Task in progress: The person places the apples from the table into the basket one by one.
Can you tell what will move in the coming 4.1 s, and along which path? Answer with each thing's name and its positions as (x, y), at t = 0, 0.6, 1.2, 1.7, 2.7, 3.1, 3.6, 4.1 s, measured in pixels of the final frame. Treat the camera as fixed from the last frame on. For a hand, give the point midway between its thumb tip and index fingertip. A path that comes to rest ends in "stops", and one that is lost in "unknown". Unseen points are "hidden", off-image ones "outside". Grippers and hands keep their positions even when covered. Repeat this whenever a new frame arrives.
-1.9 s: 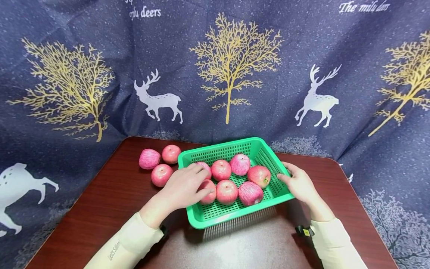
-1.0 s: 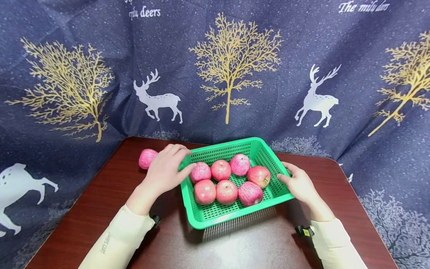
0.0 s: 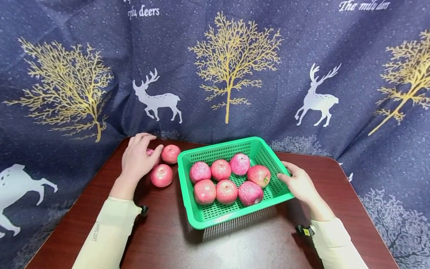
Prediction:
left hand: (156, 142) (148, 145) (149, 147) (153, 149) (155, 152) stops

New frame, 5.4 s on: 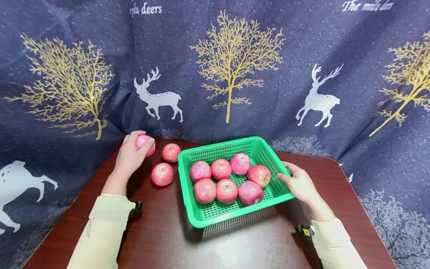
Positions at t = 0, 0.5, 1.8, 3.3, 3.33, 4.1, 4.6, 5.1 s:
pink streaked apple: (145, 146) (153, 140) (197, 139) (236, 144) (236, 145) (250, 151) (255, 153) (255, 155)
left hand: (145, 136) (155, 131) (202, 134) (243, 142) (244, 142) (258, 152) (263, 150) (262, 156)

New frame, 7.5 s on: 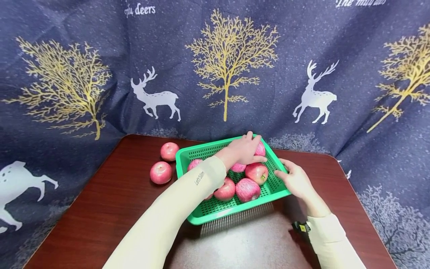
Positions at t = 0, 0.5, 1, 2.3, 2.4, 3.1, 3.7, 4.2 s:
left hand: (264, 147) (263, 142) (250, 131) (215, 123) (212, 123) (193, 124) (181, 129) (177, 137)

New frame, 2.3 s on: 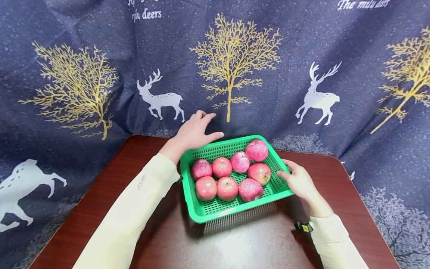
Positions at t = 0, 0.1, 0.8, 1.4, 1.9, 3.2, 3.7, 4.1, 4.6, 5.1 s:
left hand: (219, 124) (216, 124) (197, 125) (185, 130) (181, 137) (183, 148) stops

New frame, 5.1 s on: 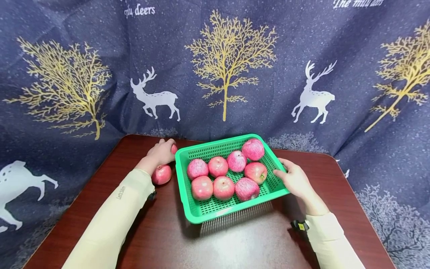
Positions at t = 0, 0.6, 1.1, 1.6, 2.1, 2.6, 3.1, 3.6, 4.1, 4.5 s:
smooth red apple: (170, 149) (168, 147) (164, 138) (164, 126) (174, 123) (183, 124) (193, 128) (203, 132) (214, 138) (221, 147)
left hand: (177, 148) (173, 145) (168, 135) (168, 120) (178, 117) (188, 119) (199, 124) (209, 130) (220, 136) (228, 147)

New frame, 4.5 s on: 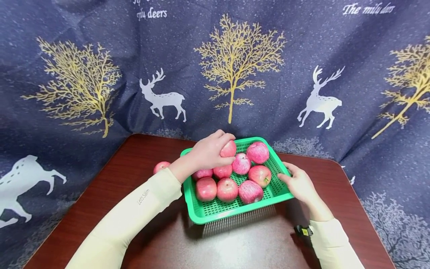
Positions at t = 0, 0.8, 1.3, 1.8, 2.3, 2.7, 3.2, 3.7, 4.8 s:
smooth red apple: (227, 149) (235, 157) (242, 164) (244, 168) (244, 170) stops
left hand: (233, 149) (242, 159) (247, 167) (248, 174) (248, 175) (247, 179) (247, 179) (247, 178) (252, 166)

